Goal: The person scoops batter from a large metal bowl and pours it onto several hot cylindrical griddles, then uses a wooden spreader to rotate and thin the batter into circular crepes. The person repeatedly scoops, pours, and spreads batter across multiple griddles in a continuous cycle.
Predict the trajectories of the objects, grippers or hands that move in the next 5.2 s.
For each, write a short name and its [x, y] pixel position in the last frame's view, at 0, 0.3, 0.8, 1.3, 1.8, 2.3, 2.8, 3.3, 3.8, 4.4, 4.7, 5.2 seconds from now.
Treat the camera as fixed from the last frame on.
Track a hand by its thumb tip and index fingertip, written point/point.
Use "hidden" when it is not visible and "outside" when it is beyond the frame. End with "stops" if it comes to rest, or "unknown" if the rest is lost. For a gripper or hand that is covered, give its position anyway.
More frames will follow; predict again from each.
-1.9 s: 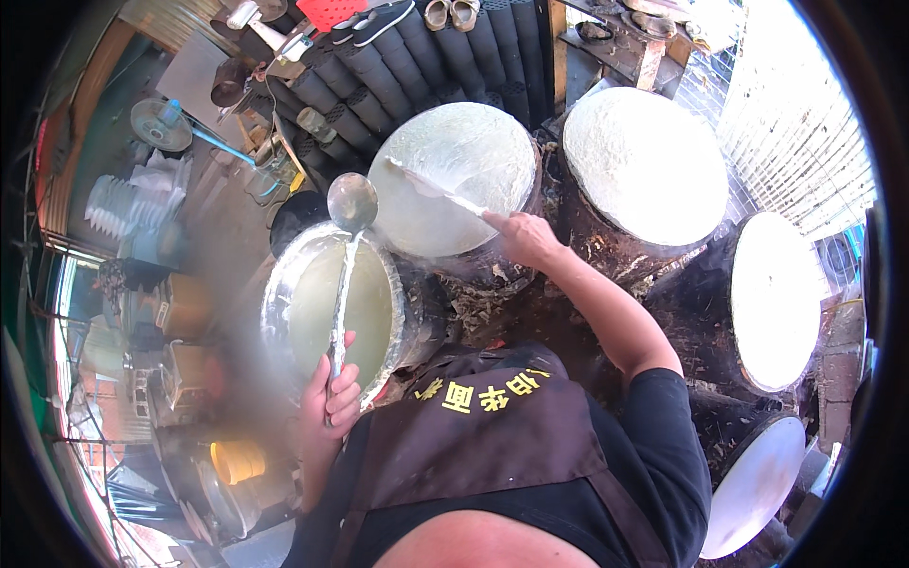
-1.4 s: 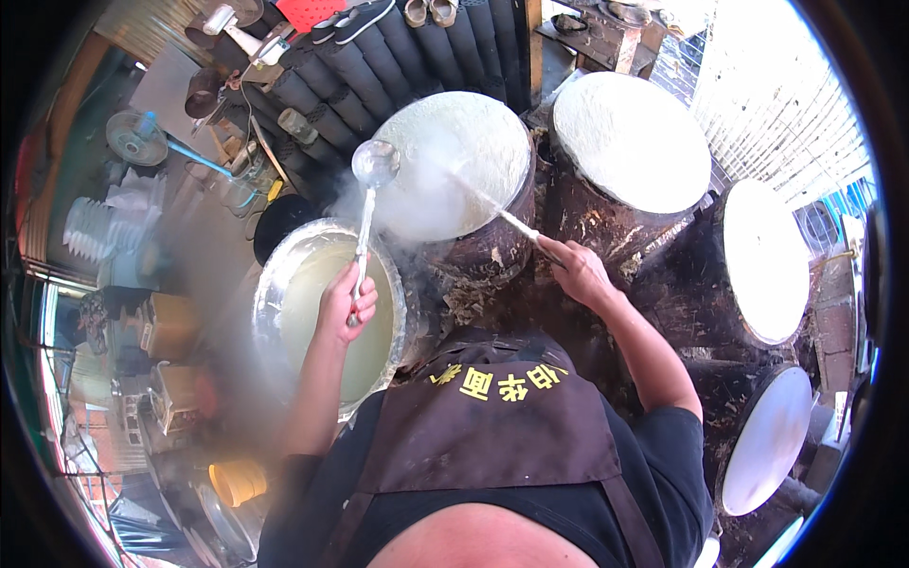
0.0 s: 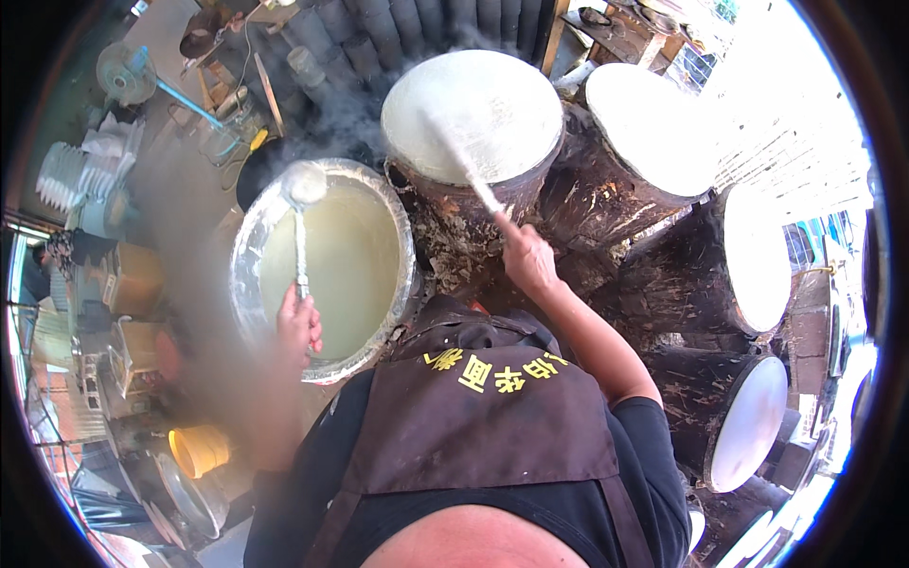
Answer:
long-handled metal ladle: [300, 239] [350, 270] [360, 304] [374, 311] [330, 283] [236, 278] [343, 259] [552, 266] [709, 410] [757, 448] [764, 432] [808, 388]
long flat wooden spreader: [473, 176] [470, 201] [459, 247] [463, 304] [459, 301] [385, 303] [462, 276] [605, 351] [669, 458] [726, 484] [722, 467] [725, 463]
left hand: [310, 300]/[302, 279] [346, 329]/[334, 304] [341, 355]/[338, 328] [373, 338]/[378, 326] [313, 346]/[342, 320] [246, 341]/[257, 316] [305, 324]/[312, 349] [468, 277]/[500, 280] [681, 384]/[688, 397] [735, 446]/[747, 435] [749, 406]/[762, 416] [783, 369]/[795, 363]
right hand: [510, 244]/[499, 214] [507, 275]/[499, 242] [503, 334]/[498, 301] [510, 366]/[501, 336] [505, 347]/[491, 316] [488, 366]/[459, 329] [497, 334]/[487, 298] [571, 416]/[590, 389] [608, 497]/[634, 490] [676, 495]/[694, 498] [670, 473]/[688, 479] [690, 454]/[702, 464]

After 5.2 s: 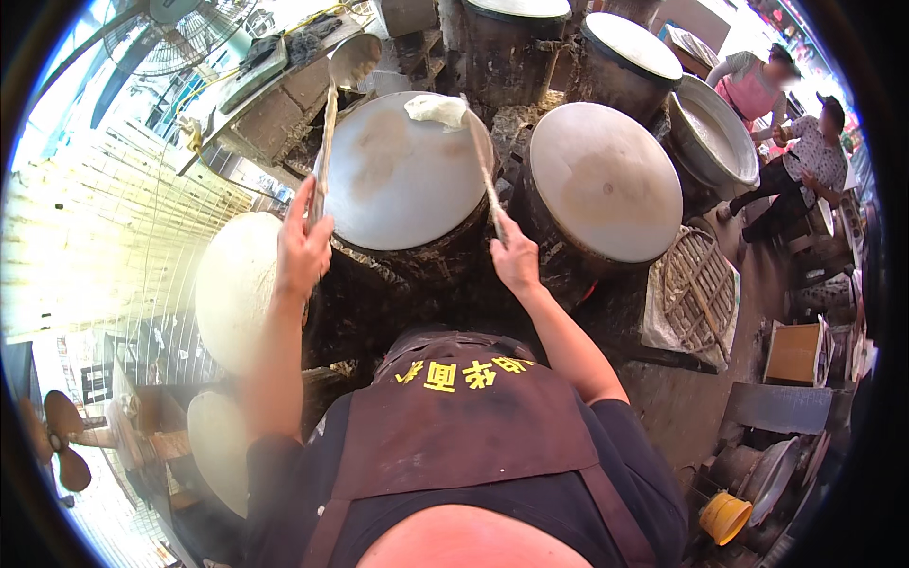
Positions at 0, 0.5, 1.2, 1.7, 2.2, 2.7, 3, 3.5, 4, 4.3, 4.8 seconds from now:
long-handled metal ladle: [328, 131] [243, 240] [200, 263] [214, 258] [216, 266] [213, 283] [215, 298] [212, 335] [201, 337] [202, 325] [216, 328]
long flat wooden spreader: [484, 170] [437, 156] [429, 136] [394, 152] [419, 150] [422, 115] [433, 149] [401, 135] [411, 167] [387, 156] [420, 173]
left hand: [328, 221]/[314, 184] [253, 337]/[252, 309] [235, 382]/[235, 348] [254, 379]/[257, 348] [262, 385]/[266, 360] [268, 397]/[269, 361] [273, 409]/[267, 372] [262, 423]/[262, 378] [263, 438]/[264, 394] [262, 428]/[266, 380] [271, 432]/[278, 384]
right hand: [495, 242]/[500, 211] [449, 213]/[450, 185] [452, 191]/[446, 167] [447, 193]/[431, 174] [468, 179]/[451, 160] [482, 151]/[466, 135] [487, 162]/[469, 151] [476, 143]/[459, 137] [482, 153]/[462, 152] [468, 138]/[450, 139] [488, 141]/[472, 146]

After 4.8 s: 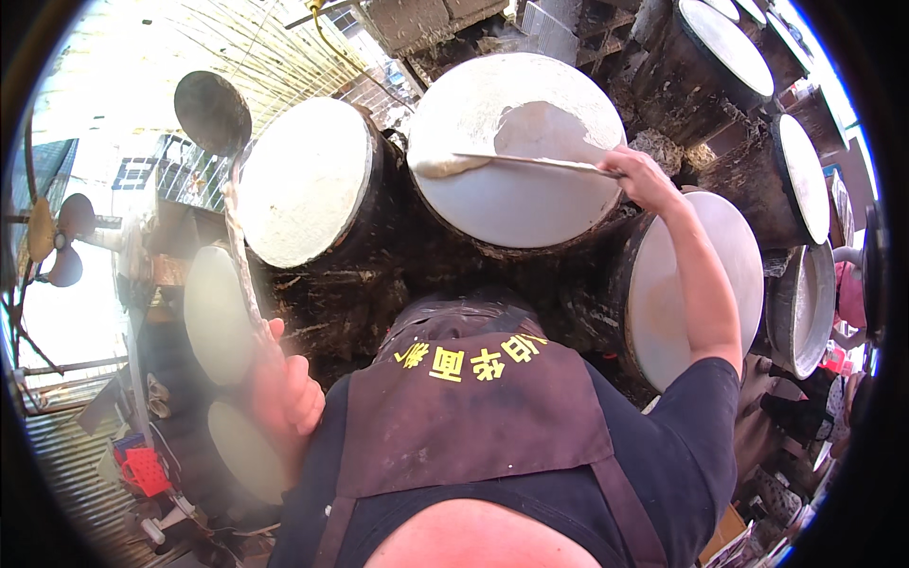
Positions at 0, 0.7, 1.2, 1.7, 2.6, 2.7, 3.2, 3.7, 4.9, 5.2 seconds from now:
long-handled metal ladle: [236, 239] [268, 225] [225, 233] [261, 235] [325, 213] [329, 213] [344, 192] [373, 178] [384, 189] [367, 201]
long flat wooden spreader: [537, 162] [569, 175] [461, 223] [441, 244] [566, 228] [574, 221] [579, 237] [579, 159] [561, 152] [561, 158]
left hand: [248, 360]/[274, 320] [263, 341]/[290, 296] [215, 328]/[241, 297] [239, 336]/[273, 296] [277, 327]/[320, 288] [279, 327]/[323, 287] [286, 309]/[327, 277] [296, 295]/[344, 266] [317, 294]/[351, 269] [307, 302]/[340, 278]
right hand: [624, 177]/[606, 170] [590, 306]/[592, 277] [463, 304]/[471, 280] [454, 317]/[462, 295] [572, 314]/[581, 295] [572, 307]/[582, 287] [577, 310]/[590, 289] [574, 244]/[588, 222] [562, 229]/[572, 196] [560, 236]/[568, 202]

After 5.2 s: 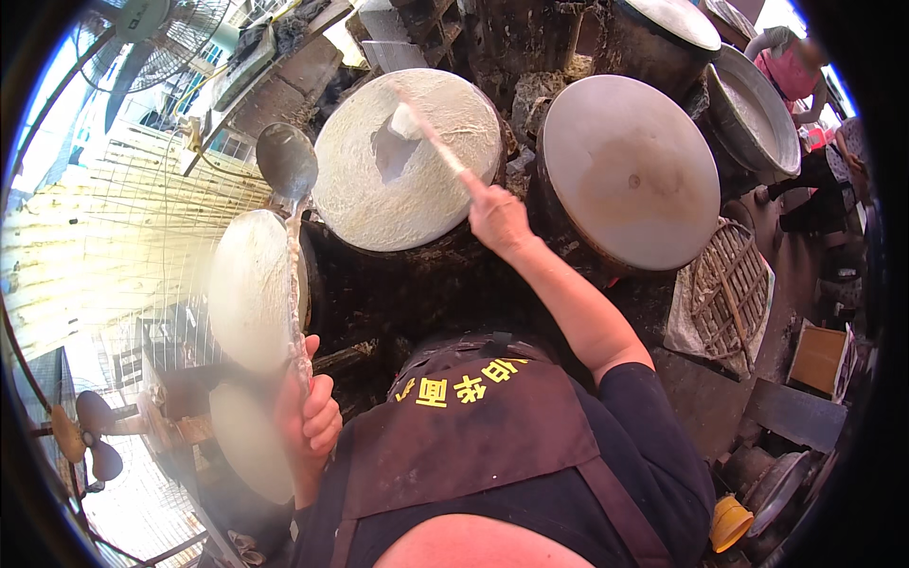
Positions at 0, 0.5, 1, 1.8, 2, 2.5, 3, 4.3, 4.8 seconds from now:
long-handled metal ladle: [294, 266] [306, 291] [330, 321] [350, 226] [389, 258] [352, 395] [335, 439] [457, 534] [467, 530]
long flat wooden spreader: [438, 143] [409, 160] [437, 146] [482, 223] [432, 250] [441, 258] [340, 337] [375, 475] [441, 490]
left hand: [289, 371]/[306, 339] [300, 394]/[324, 362] [328, 394]/[352, 366] [372, 275]/[371, 258] [439, 278]/[430, 276] [353, 438]/[357, 411] [351, 480]/[349, 455] [509, 526]/[487, 538] [491, 528]/[479, 523]
right hand: [480, 205]/[467, 174] [472, 197]/[448, 178] [499, 179]/[473, 154] [506, 297]/[505, 259] [477, 330]/[468, 296] [501, 304]/[479, 275] [419, 366]/[387, 347] [421, 421]/[394, 437] [451, 445]/[436, 463]

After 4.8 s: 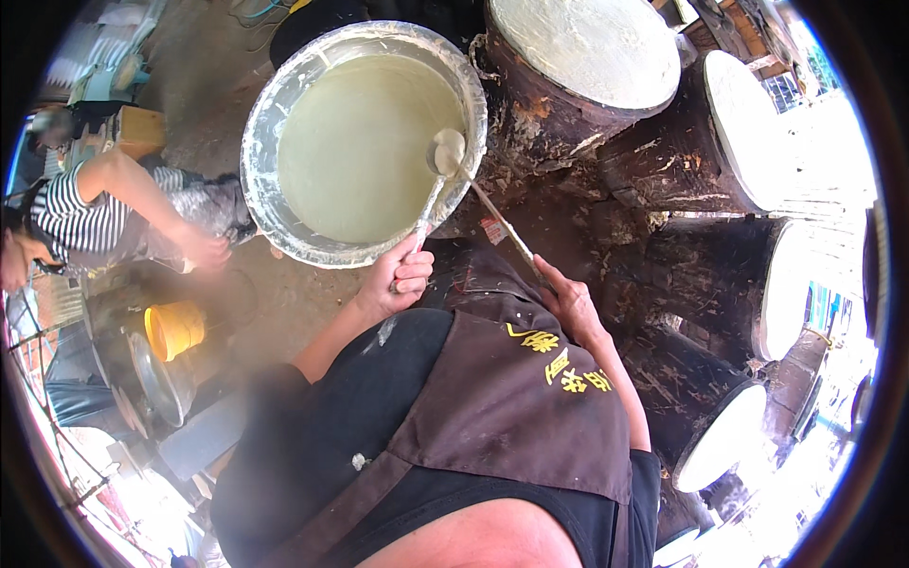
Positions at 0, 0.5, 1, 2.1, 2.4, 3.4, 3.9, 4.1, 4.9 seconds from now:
long-handled metal ladle: [429, 206] [232, 119] [438, 144] [664, 430] [616, 469] [679, 449] [724, 376] [739, 369] [753, 330]
long flat wooden spreader: [498, 219] [484, 108] [547, 139] [597, 447] [554, 476] [567, 452] [591, 448] [581, 459] [595, 461]
left hand: [413, 239]/[429, 229] [232, 237]/[248, 176] [396, 204]/[410, 167] [661, 405]/[659, 409] [610, 444]/[608, 447] [673, 398]/[678, 410] [715, 307]/[710, 321] [717, 281]/[718, 310] [721, 253]/[721, 262]
right hand: [544, 292]/[539, 258] [538, 264]/[538, 214] [555, 258]/[567, 213] [525, 433]/[544, 448] [507, 447]/[520, 467] [548, 412]/[548, 434] [568, 419]/[575, 438] [559, 428]/[565, 443] [573, 440]/[580, 452]

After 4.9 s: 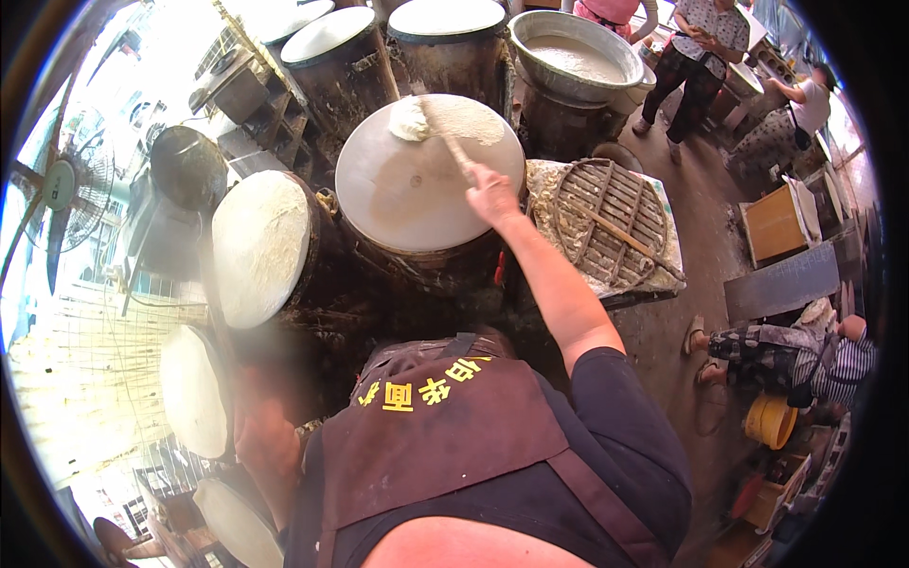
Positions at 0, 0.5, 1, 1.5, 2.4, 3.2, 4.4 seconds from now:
long-handled metal ladle: [210, 277] [229, 300] [232, 345] [219, 346] [228, 356] [243, 351] [243, 344]
long flat wooden spreader: [453, 146] [410, 167] [422, 172] [433, 136] [421, 179] [425, 197] [428, 260]
left hand: [245, 407]/[242, 371] [282, 435]/[276, 393] [304, 466]/[290, 428] [293, 469]/[286, 424] [316, 481]/[301, 435] [324, 474]/[318, 423] [272, 449]/[273, 402]
right hand: [472, 188]/[467, 166] [457, 207]/[441, 188] [484, 198]/[462, 181] [494, 165]/[474, 149] [499, 165]/[484, 160] [507, 160]/[491, 162] [467, 322]/[460, 297]

